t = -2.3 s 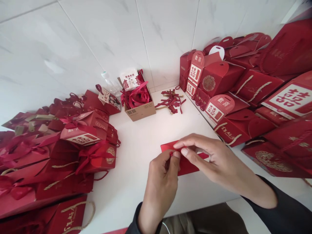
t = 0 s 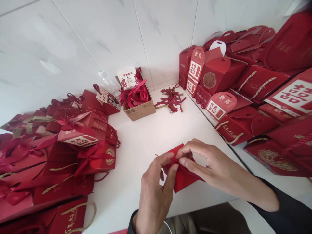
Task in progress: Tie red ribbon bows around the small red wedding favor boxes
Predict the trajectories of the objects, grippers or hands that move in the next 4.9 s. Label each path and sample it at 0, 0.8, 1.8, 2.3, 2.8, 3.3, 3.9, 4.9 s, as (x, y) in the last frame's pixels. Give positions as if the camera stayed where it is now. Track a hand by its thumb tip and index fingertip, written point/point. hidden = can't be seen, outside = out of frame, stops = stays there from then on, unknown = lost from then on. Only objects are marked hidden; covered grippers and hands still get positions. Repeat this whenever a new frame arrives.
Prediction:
left hand: (172, 165)/(174, 159) (169, 166)/(173, 168) (168, 174)/(170, 174) (164, 172)/(165, 183) (164, 169)/(166, 177) (166, 170)/(168, 178) (170, 174)/(168, 168) (164, 173)/(160, 169)
right hand: (179, 160)/(175, 160) (180, 156)/(179, 163) (187, 152)/(184, 153) (191, 151)/(188, 150) (177, 174)/(174, 180) (176, 184)/(175, 190) (184, 157)/(179, 149) (189, 154)/(188, 153)

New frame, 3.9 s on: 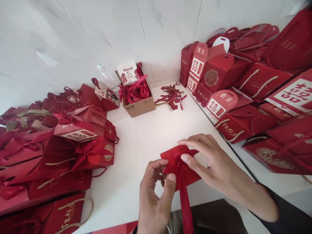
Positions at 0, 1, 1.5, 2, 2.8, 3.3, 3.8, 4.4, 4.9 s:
small red favor box: (180, 167) (180, 164) (175, 162) (175, 166) (175, 161) (174, 162) (175, 162) (175, 159) (176, 162)
red satin ribbon: (177, 165) (178, 160) (174, 163) (174, 163) (174, 159) (173, 160) (175, 162) (174, 157) (174, 159)
left hand: (170, 171)/(167, 165) (163, 169)/(160, 166) (165, 167)/(161, 169) (161, 169)/(157, 165) (165, 164)/(164, 166) (160, 161)/(161, 165) (170, 163)/(174, 164) (167, 161)/(170, 164) (165, 162)/(164, 156)
right hand: (184, 154)/(179, 146) (189, 151)/(188, 150) (180, 176)/(176, 181) (181, 150)/(176, 146) (180, 166)/(176, 166) (181, 196)/(183, 198) (176, 149)/(177, 155) (181, 143)/(180, 147) (183, 150)/(180, 140)

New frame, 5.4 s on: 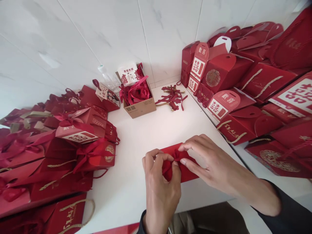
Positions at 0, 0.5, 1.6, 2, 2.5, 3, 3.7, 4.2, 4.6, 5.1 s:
small red favor box: (178, 163) (180, 164) (171, 163) (173, 161) (173, 163) (173, 161) (174, 163) stops
red satin ribbon: (176, 158) (177, 157) (169, 159) (170, 157) (171, 156) (174, 157) (172, 157) (171, 159) stops
left hand: (170, 162)/(174, 161) (170, 164)/(173, 161) (158, 165)/(161, 165) (157, 166)/(161, 167) (159, 166)/(161, 164) (164, 164)/(169, 164) (158, 169)/(163, 169) (162, 173)/(162, 165) (163, 176)/(163, 165) (165, 169)/(171, 167)
right hand: (185, 155)/(181, 154) (186, 146)/(183, 151) (176, 151)/(175, 154) (178, 146)/(179, 151) (182, 142)/(182, 144) (180, 168)/(180, 175) (182, 152)/(178, 148) (178, 148)/(179, 151) (178, 149)/(179, 153) (179, 149)/(180, 154)

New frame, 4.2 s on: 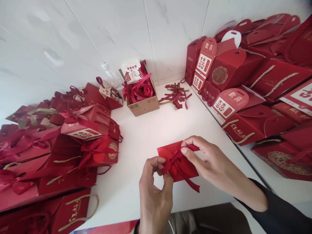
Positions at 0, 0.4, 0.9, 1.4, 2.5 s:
small red favor box: (178, 162) (178, 162) (179, 162) (179, 162) (180, 168)
red satin ribbon: (175, 158) (175, 158) (177, 158) (176, 158) (177, 165)
left hand: (165, 171)/(165, 164) (166, 174)/(166, 164) (168, 167)/(174, 166) (166, 166)/(172, 163) (166, 173)/(166, 170)

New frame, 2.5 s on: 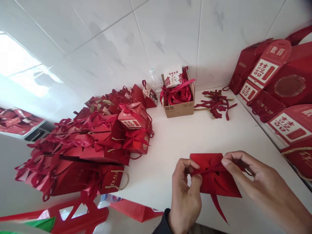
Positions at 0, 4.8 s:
small red favor box: (214, 175) (157, 116)
red satin ribbon: (211, 171) (156, 115)
left hand: (197, 174)/(198, 171) (171, 128)/(149, 119)

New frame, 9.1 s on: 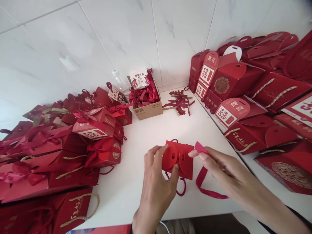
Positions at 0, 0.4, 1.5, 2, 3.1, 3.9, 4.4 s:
small red favor box with cord handles: (178, 159) (181, 162) (181, 158) (181, 159) (180, 162) (186, 162) (185, 161)
red satin ribbon: (201, 175) (200, 179) (202, 176) (202, 175) (194, 176) (170, 161) (177, 157)
left hand: (172, 163)/(169, 147) (162, 165)/(166, 148) (175, 161)/(182, 149) (175, 156)/(181, 157) (166, 163)/(168, 156) (129, 177)/(132, 182) (169, 158)/(168, 151)
right hand: (198, 152)/(189, 158) (189, 156)/(193, 172) (191, 153)/(200, 165) (189, 151)/(191, 158) (169, 158)/(170, 163) (205, 161)/(201, 150) (202, 156)/(197, 150)

